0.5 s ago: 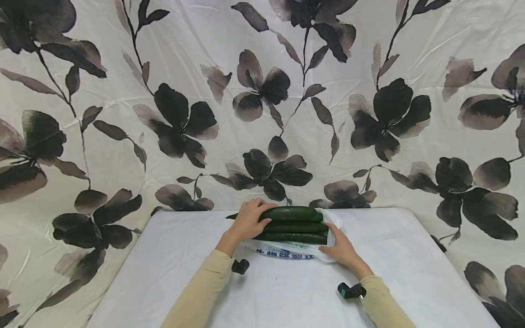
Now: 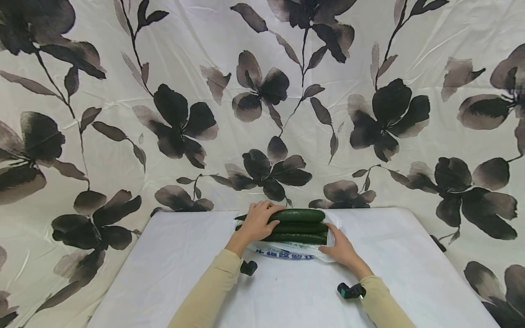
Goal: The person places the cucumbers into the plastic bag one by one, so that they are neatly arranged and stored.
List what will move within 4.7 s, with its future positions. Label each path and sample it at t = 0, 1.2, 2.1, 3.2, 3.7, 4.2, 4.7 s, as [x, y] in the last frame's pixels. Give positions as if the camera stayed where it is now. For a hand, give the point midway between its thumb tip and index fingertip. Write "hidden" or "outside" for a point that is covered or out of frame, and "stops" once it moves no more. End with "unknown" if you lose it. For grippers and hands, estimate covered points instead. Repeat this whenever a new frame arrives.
left hand: [275, 213] [279, 216] [278, 216] [279, 216] [280, 217] [269, 214] [251, 215]

